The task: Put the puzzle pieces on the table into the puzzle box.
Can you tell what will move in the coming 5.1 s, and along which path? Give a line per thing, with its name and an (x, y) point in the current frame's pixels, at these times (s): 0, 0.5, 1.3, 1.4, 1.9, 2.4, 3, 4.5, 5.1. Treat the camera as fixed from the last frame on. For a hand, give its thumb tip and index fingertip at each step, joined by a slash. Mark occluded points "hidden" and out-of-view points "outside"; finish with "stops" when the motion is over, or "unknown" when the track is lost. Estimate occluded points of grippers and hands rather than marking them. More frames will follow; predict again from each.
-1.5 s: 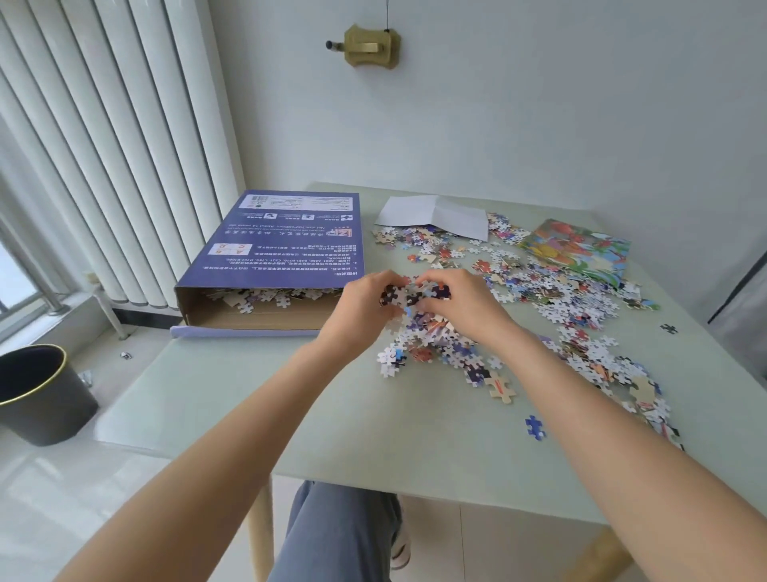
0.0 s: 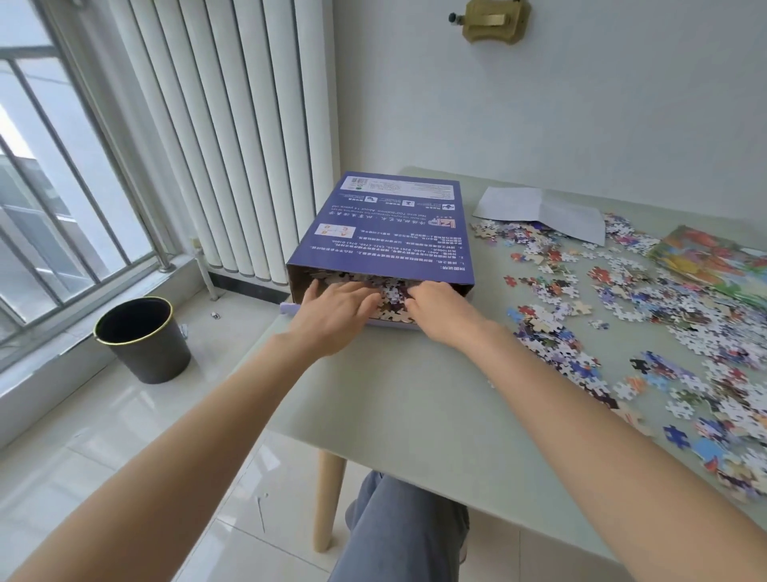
bunch of puzzle pieces: (554, 344) (554, 344) (554, 344) (554, 344) (575, 361) (584, 373) (580, 341) (399, 295) (376, 286)
left hand: (376, 292)/(383, 289) (379, 312)/(392, 313) (479, 324)/(490, 306) (516, 333)/(524, 308) (547, 321)/(544, 302) (520, 387)/(505, 323) (535, 343)/(526, 321) (396, 319)/(398, 307) (354, 319)/(367, 308)
right hand: (413, 295)/(415, 307) (389, 300)/(393, 299) (533, 324)/(518, 309) (551, 336)/(554, 308) (543, 321)/(536, 309) (550, 394)/(566, 326) (535, 353)/(535, 327) (415, 322)/(409, 311) (387, 298)/(391, 289)

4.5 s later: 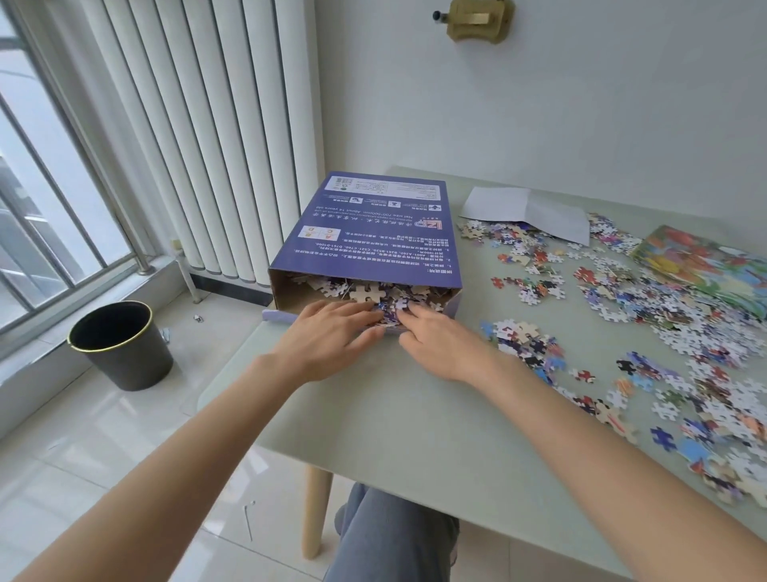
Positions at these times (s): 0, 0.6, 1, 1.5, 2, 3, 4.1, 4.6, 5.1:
bunch of puzzle pieces: (386, 302) (361, 293) (361, 299) (394, 294) hidden hidden hidden hidden hidden
bunch of puzzle pieces: (527, 344) (527, 344) (527, 344) (527, 344) (545, 359) (573, 385) (583, 391) (578, 370) (551, 340)
left hand: (383, 324)/(385, 312) (340, 325)/(353, 314) (357, 331)/(363, 313) (381, 308)/(385, 301) (534, 344)/(510, 309) (563, 341)/(556, 320) (581, 432)/(554, 343) (574, 394)/(559, 355) (531, 352)/(527, 354)
right hand: (402, 327)/(397, 316) (373, 303)/(378, 293) (369, 312)/(382, 307) (410, 313)/(408, 311) (599, 357)/(622, 345) (590, 338)/(577, 325) (591, 439)/(582, 342) (578, 401)/(568, 354) (546, 360)/(556, 348)

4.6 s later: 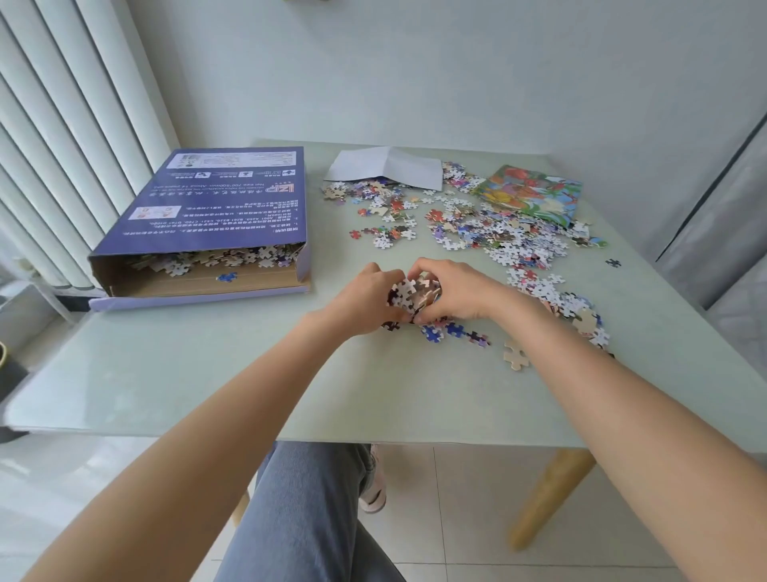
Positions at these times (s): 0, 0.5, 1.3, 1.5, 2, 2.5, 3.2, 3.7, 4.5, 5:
bunch of puzzle pieces: (413, 294) (379, 271) (235, 272) (232, 274) (225, 265) (222, 268) hidden hidden hidden hidden
left hand: (411, 315)/(401, 286) (366, 285)/(361, 288) (215, 270)/(209, 254) (199, 277)/(219, 260) (187, 312)/(233, 275) (200, 281)/(224, 273) (226, 287)/(260, 268) (391, 305)/(395, 283) (407, 332)/(399, 286) (418, 316)/(410, 286)
right hand: (414, 320)/(405, 283) (378, 290)/(382, 277) (243, 273)/(253, 258) (238, 286)/(241, 266) (217, 280)/(243, 283) (221, 287)/(243, 312) (312, 269)/(291, 266) (412, 304)/(416, 277) (424, 350)/(413, 281) (424, 307)/(411, 287)

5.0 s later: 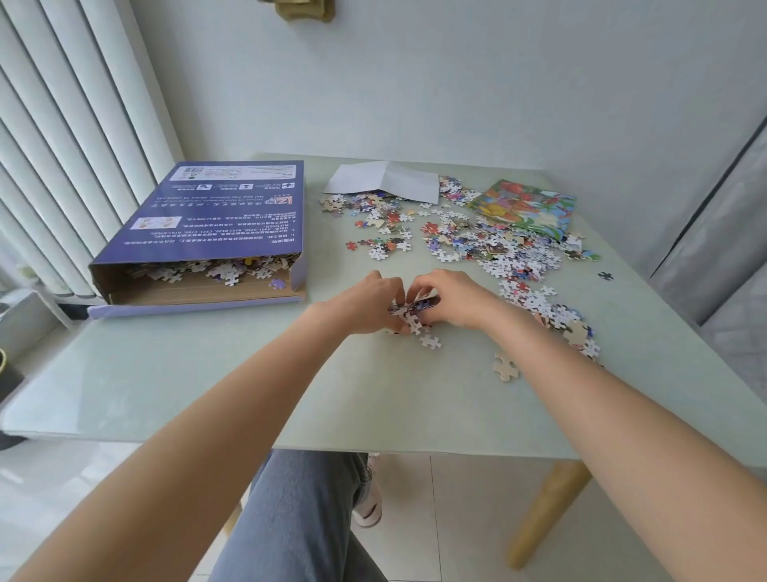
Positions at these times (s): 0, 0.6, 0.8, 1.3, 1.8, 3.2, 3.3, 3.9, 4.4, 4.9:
bunch of puzzle pieces: (412, 312) (352, 265) (271, 257) (237, 281) (235, 272) hidden hidden hidden hidden hidden
small bunch of puzzle pieces: hidden (406, 314) (406, 314) (406, 314) (406, 314) (409, 320) (410, 318) (412, 318) (413, 321) (420, 326)
left hand: (410, 326)/(403, 297) (318, 271)/(335, 259) (242, 265)/(251, 256) (196, 286)/(210, 277) (219, 283)/(240, 272) (392, 321)/(387, 284) (398, 325)/(388, 287) (409, 329)/(404, 302) (406, 329)/(399, 310) (408, 329)/(401, 308)
right hand: (416, 317)/(404, 298) (347, 272)/(345, 263) (271, 262)/(268, 261) (264, 273)/(273, 287) (246, 275)/(251, 292) (423, 349)/(422, 299) (417, 343)/(419, 303) (409, 340)/(421, 319) (410, 340)/(421, 325) (431, 349)/(431, 317)

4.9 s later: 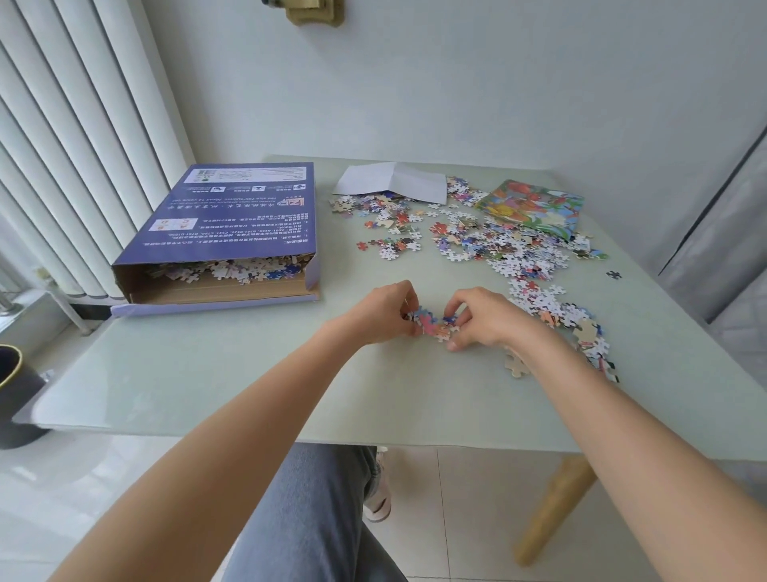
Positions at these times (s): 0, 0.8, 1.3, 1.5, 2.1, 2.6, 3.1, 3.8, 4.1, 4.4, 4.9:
small bunch of puzzle pieces: (433, 324) (431, 328) (429, 323) (428, 329) (431, 332) (437, 334) (437, 336) (418, 314) (339, 278) (284, 265) (239, 281)
left hand: (420, 327)/(413, 307) (419, 328)/(405, 313) (419, 321)/(411, 320) (408, 324)/(401, 312) (411, 327)/(396, 312) (424, 340)/(419, 314) (421, 336)/(420, 316) (404, 320)/(397, 305) (314, 275)/(308, 265) (252, 284)/(257, 289) (219, 284)/(225, 281)
right hand: (443, 347)/(443, 315) (446, 345)/(447, 324) (445, 342)/(446, 322) (450, 350)/(455, 322) (453, 350)/(460, 335) (455, 352)/(458, 342) (450, 350)/(459, 329) (428, 326)/(436, 317) (358, 289)/(365, 283) (290, 258)/(289, 255) (251, 293)/(270, 304)

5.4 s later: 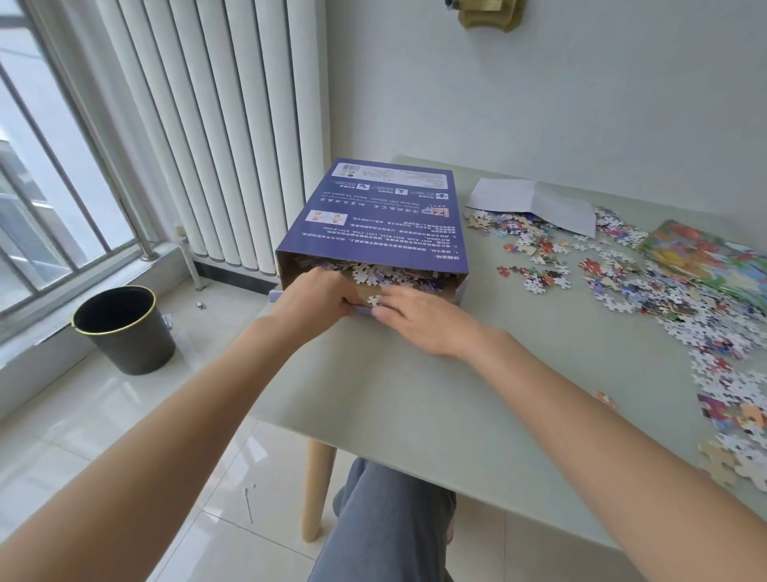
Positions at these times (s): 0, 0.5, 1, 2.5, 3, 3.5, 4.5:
pink puzzle piece: (585, 403) (585, 403) (584, 402) (400, 288) (387, 290) hidden hidden
orange and white puzzle piece: (604, 398) (604, 398) (605, 409) (458, 290) (405, 294) hidden hidden
left hand: (357, 303)/(363, 300) (396, 313)/(405, 295) (574, 402)/(567, 375) (400, 286)/(404, 281) (353, 307)/(371, 292) (360, 290)/(376, 288) (679, 358)/(673, 338)
right hand: (375, 306)/(379, 305) (424, 299)/(420, 284) (601, 396)/(595, 379) (455, 292)/(453, 290) (396, 316)/(411, 333) (390, 292)/(392, 298) (743, 392)/(749, 368)

